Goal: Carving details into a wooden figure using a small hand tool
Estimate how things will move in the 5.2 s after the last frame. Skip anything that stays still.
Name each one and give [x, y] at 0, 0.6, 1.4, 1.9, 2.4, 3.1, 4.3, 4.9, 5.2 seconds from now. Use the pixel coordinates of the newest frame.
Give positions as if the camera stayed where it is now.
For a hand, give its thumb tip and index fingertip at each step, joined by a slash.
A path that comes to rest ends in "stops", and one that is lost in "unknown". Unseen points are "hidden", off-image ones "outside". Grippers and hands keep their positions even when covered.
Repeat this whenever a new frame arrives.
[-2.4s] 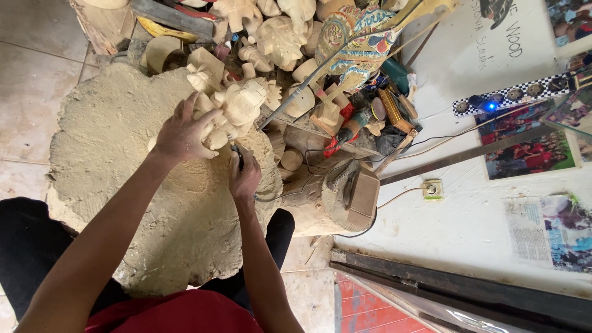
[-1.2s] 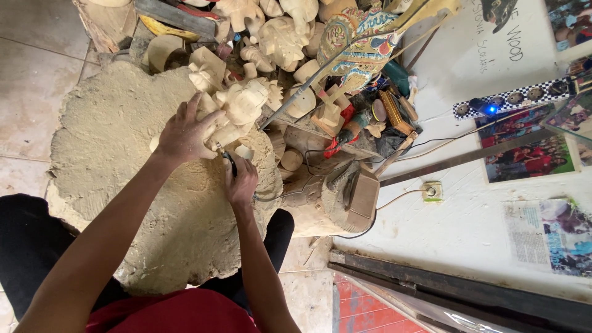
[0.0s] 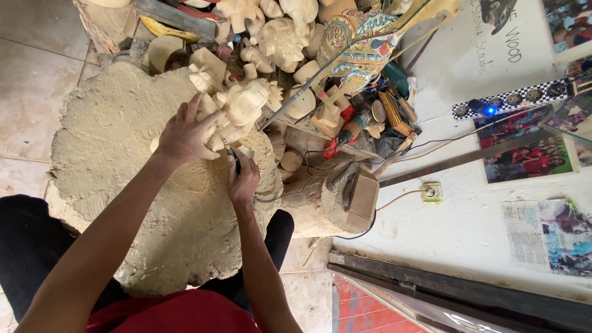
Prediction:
small black rotary carving tool: [236, 160] [239, 155] [232, 157] [229, 160] [229, 161] [234, 155] [230, 163] [229, 164] [225, 166]
left hand: [215, 156]/[221, 113] [218, 153]/[220, 106] [201, 138]/[216, 105] [202, 144]/[216, 108] [191, 141]/[218, 107] [192, 149]/[220, 109] stops
right hand: [231, 157]/[233, 151] [235, 153]/[237, 145] [228, 155]/[229, 149] [224, 158]/[226, 152] [223, 158]/[225, 153] [231, 154]/[234, 147] [225, 160]/[227, 158] [223, 160]/[226, 160] [217, 161]/[220, 160]

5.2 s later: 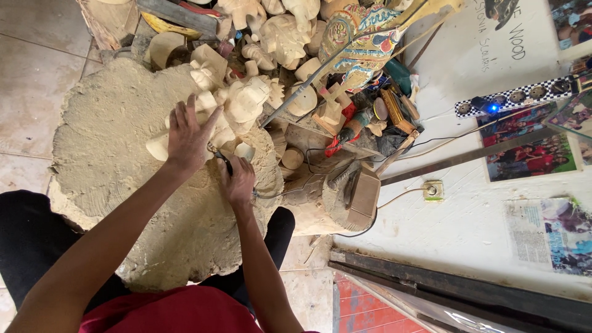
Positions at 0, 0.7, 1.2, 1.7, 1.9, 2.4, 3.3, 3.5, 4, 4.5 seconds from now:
pale carved wooden figure: [203, 126] [206, 128] [204, 128] [205, 128] [205, 127] [204, 127] [209, 131] [211, 135] stops
small black rotary carving tool: [226, 163] [236, 155] stops
left hand: [196, 145]/[220, 105] [207, 144]/[207, 98] [204, 149]/[205, 97] [205, 149]/[205, 95] [203, 147]/[204, 96] [205, 149]/[202, 94] [213, 150]/[218, 104] [214, 151]/[224, 110] [213, 152]/[222, 110] [207, 155]/[220, 113]
right hand: [218, 158]/[221, 157] [230, 151]/[233, 145] [230, 152]/[233, 146] [228, 152]/[230, 148] [227, 153]/[230, 149] [225, 154]/[230, 154] [232, 151]/[233, 146] [233, 151]/[236, 146] [231, 154]/[234, 149] [229, 153]/[232, 149]

